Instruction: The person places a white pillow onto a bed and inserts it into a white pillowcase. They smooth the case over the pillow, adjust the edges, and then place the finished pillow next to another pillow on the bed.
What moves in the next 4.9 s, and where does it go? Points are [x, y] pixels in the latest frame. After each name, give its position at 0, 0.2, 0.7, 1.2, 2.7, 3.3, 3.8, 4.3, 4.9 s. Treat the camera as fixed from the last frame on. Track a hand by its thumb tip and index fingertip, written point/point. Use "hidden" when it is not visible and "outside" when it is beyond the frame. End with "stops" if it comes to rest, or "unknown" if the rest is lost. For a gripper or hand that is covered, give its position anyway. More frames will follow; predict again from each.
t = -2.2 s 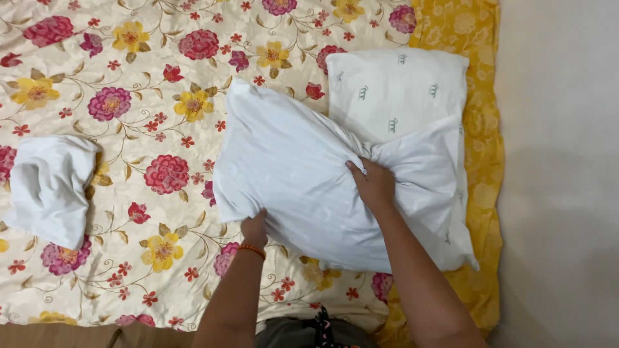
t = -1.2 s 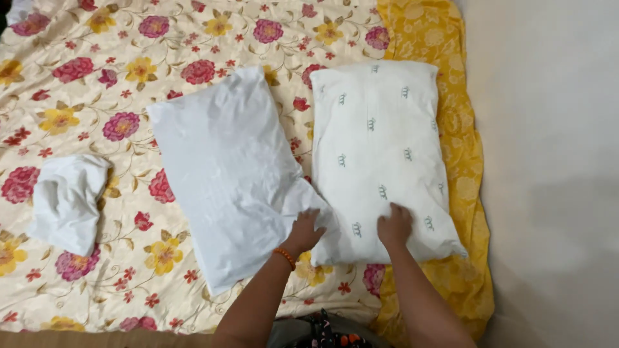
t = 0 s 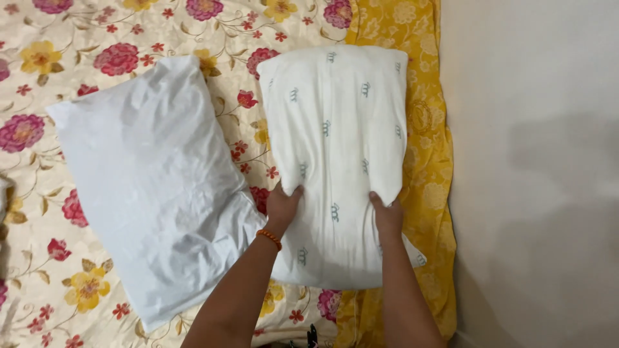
plain bluish-white pillow: [153, 189] [153, 189] [153, 189] [153, 189] [153, 184] [239, 220] [279, 203] [267, 198] [255, 225]
white pillow with green logos: [336, 166] [335, 181] [124, 212] outside [60, 247] stops
left hand: [302, 187]/[291, 179] [295, 183]/[288, 170] [73, 245]/[64, 216] [114, 259]/[103, 234] [164, 256]/[130, 220] [214, 273]/[204, 240] [221, 254]/[207, 234] [229, 254]/[208, 242] [201, 246]/[193, 248]
right hand: [371, 192]/[385, 190] [384, 195]/[392, 194] [274, 209]/[292, 188] [128, 286]/[124, 253] [182, 219]/[195, 206] [266, 236]/[275, 217] [303, 248]/[315, 227] [309, 212]/[321, 196] [285, 209]/[311, 193]

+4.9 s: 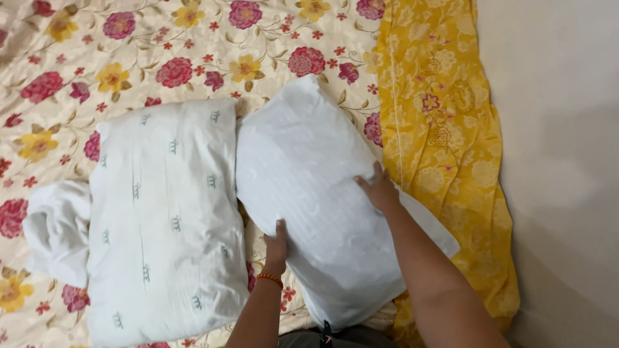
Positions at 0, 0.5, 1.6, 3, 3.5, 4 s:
plain bluish-white pillow: [324, 203] [327, 192] [431, 124] stops
left hand: [280, 221]/[271, 226] [288, 196]/[288, 193] [375, 237]/[366, 208] [218, 308]/[205, 288] [224, 314]/[214, 292] [219, 304]/[193, 287]
right hand: [356, 179]/[378, 162] [377, 176]/[380, 171] [383, 234]/[395, 211] [259, 302]/[267, 286] [258, 320]/[251, 305] [237, 280]/[234, 273]

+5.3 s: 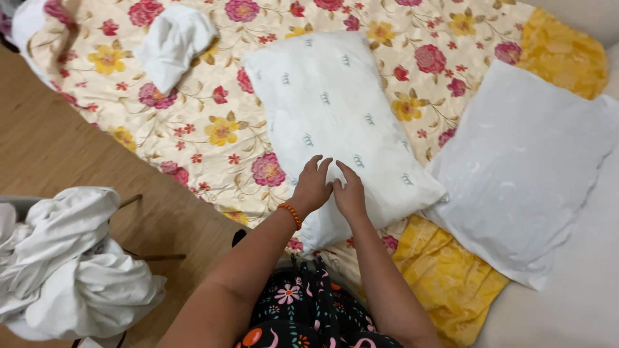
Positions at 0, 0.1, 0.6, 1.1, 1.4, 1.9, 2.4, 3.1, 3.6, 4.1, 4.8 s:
white pillowcase: [174, 43] [174, 43] [174, 43] [174, 43] [174, 43] [174, 43] [174, 43] [180, 47] [173, 59] [229, 120] [227, 130]
left hand: [330, 185]/[328, 158] [320, 183]/[317, 154] [244, 174]/[244, 147] [215, 170]/[214, 144] [214, 151]/[210, 128] [213, 128]/[209, 106] [178, 99]/[181, 83] [165, 94]/[166, 84] [163, 102]/[161, 74] [218, 142]/[225, 131] [221, 139]/[229, 130]
right hand: [336, 180]/[338, 162] [328, 179]/[329, 161] [258, 180]/[260, 159] [224, 165]/[225, 145] [221, 146]/[222, 127] [214, 116]/[214, 98] [183, 88]/[185, 74] [170, 96]/[169, 82] [183, 95]/[181, 90] [240, 142]/[235, 139] [242, 141]/[253, 138]

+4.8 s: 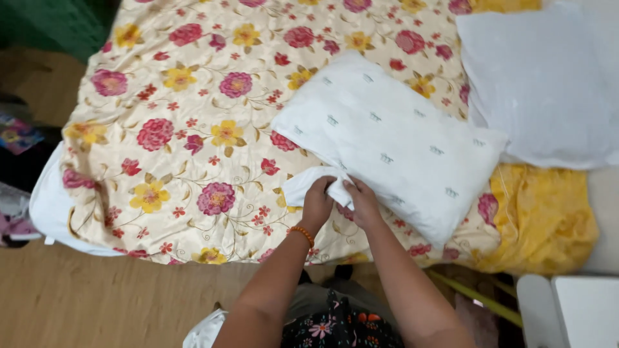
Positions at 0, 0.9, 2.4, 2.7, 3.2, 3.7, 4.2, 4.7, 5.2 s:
white pillowcase: [317, 184] [422, 187] [449, 140] [406, 102] [380, 113] [381, 111] [382, 115] [398, 102] [403, 99]
left hand: [331, 191]/[334, 179] [385, 159]/[395, 142] [399, 124]/[392, 122] [352, 108]/[331, 93] [380, 180]/[369, 165] [378, 172]/[367, 163] [373, 172]/[347, 166] [328, 107]/[327, 108] [366, 160]/[358, 155]
right hand: [345, 183]/[345, 177] [462, 177]/[457, 181] [586, 66]/[564, 68] [498, 89]/[525, 82] [422, 183]/[409, 176] [467, 133]/[461, 132] [454, 161]/[466, 151] [490, 88]/[489, 77] [480, 125]/[502, 112]

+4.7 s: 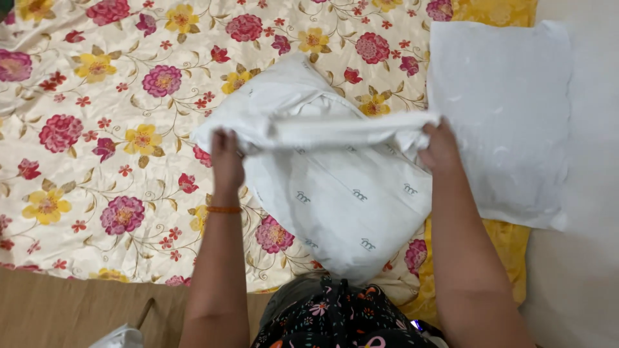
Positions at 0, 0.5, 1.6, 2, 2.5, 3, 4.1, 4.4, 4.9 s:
white pillow with green logos: [324, 174] [324, 174] [324, 174] [324, 174] [324, 174] [324, 174] [407, 173] [392, 173] [392, 173]
white pillowcase: [324, 128] [338, 120] [346, 149] [342, 148] [268, 62] [288, 132] [336, 135] [339, 144] [342, 157]
left hand: [232, 132]/[233, 132] [282, 189]/[277, 180] [289, 156]/[272, 138] [286, 138]/[294, 141] [130, 86]/[145, 58] [282, 198]/[244, 180] [294, 188]/[285, 187] [345, 224]/[336, 217] [313, 210]/[321, 207]
right hand: [424, 126]/[428, 112] [415, 161]/[440, 149] [384, 213]/[380, 205] [368, 225]/[368, 219] [396, 92]/[412, 51] [367, 210]/[395, 191] [460, 189]/[493, 174] [376, 218]/[386, 196] [365, 205]/[355, 200]

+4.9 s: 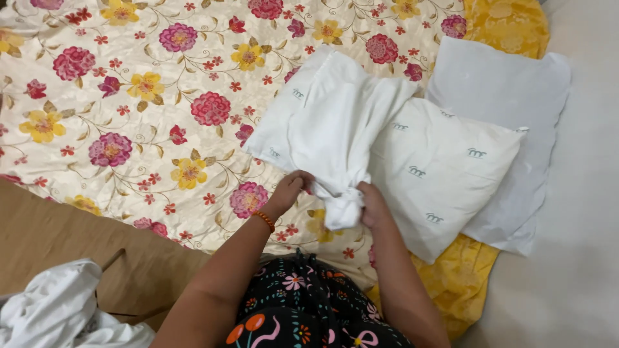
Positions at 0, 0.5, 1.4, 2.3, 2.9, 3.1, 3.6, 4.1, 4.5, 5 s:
white pillowcase: [343, 135] [341, 160] [223, 111] [234, 115] [234, 115] [234, 115] [229, 112] [230, 135] [238, 142] [231, 149]
left hand: [304, 180]/[313, 181] [302, 138]/[322, 142] [150, 108]/[147, 85] [262, 185]/[263, 172] [290, 158]/[288, 145] [300, 159]/[296, 144] [304, 185]/[310, 179] [289, 184]/[289, 174] [241, 123]/[249, 121] [227, 155]/[237, 142]
right hand: [355, 185]/[347, 180] [367, 180]/[354, 179] [301, 78]/[289, 74] [330, 188]/[334, 180] [324, 173]/[323, 168] [315, 160]/[317, 151] [320, 163]/[319, 164] [333, 173]/[321, 172] [349, 193]/[362, 185] [350, 146]/[349, 135]

